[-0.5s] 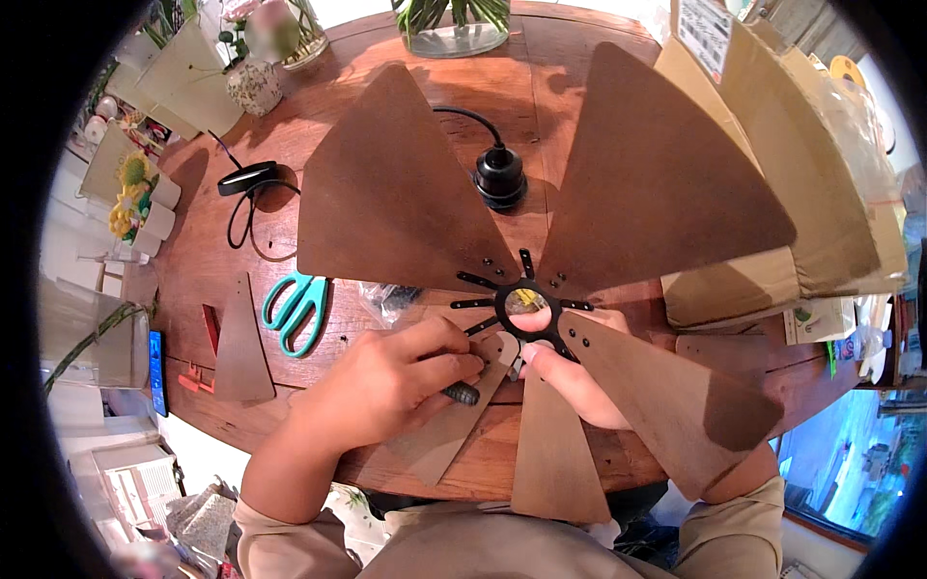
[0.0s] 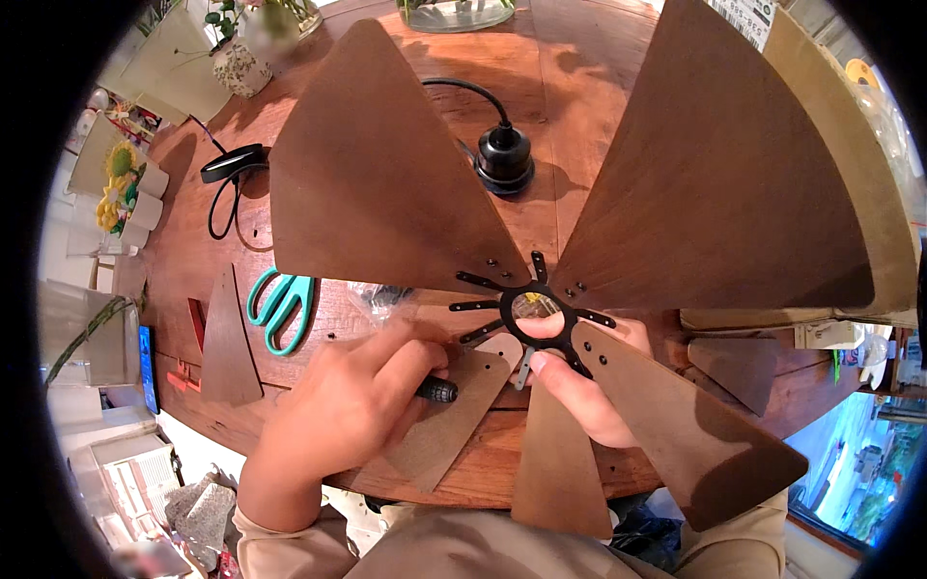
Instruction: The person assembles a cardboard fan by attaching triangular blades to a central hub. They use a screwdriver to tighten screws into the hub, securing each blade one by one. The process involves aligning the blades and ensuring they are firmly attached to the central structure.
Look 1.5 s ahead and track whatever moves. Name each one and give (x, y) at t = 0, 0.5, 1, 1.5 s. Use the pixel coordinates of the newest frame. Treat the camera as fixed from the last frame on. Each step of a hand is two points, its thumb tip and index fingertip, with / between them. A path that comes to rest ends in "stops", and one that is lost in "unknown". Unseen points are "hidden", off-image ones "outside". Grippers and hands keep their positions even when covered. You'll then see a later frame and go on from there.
black-handled screwdriver: (435, 389) (465, 409) (465, 403) (481, 407)
left hand: (403, 397)/(434, 367) (431, 402)/(442, 384) (430, 403)/(443, 378) (448, 406)/(473, 376)

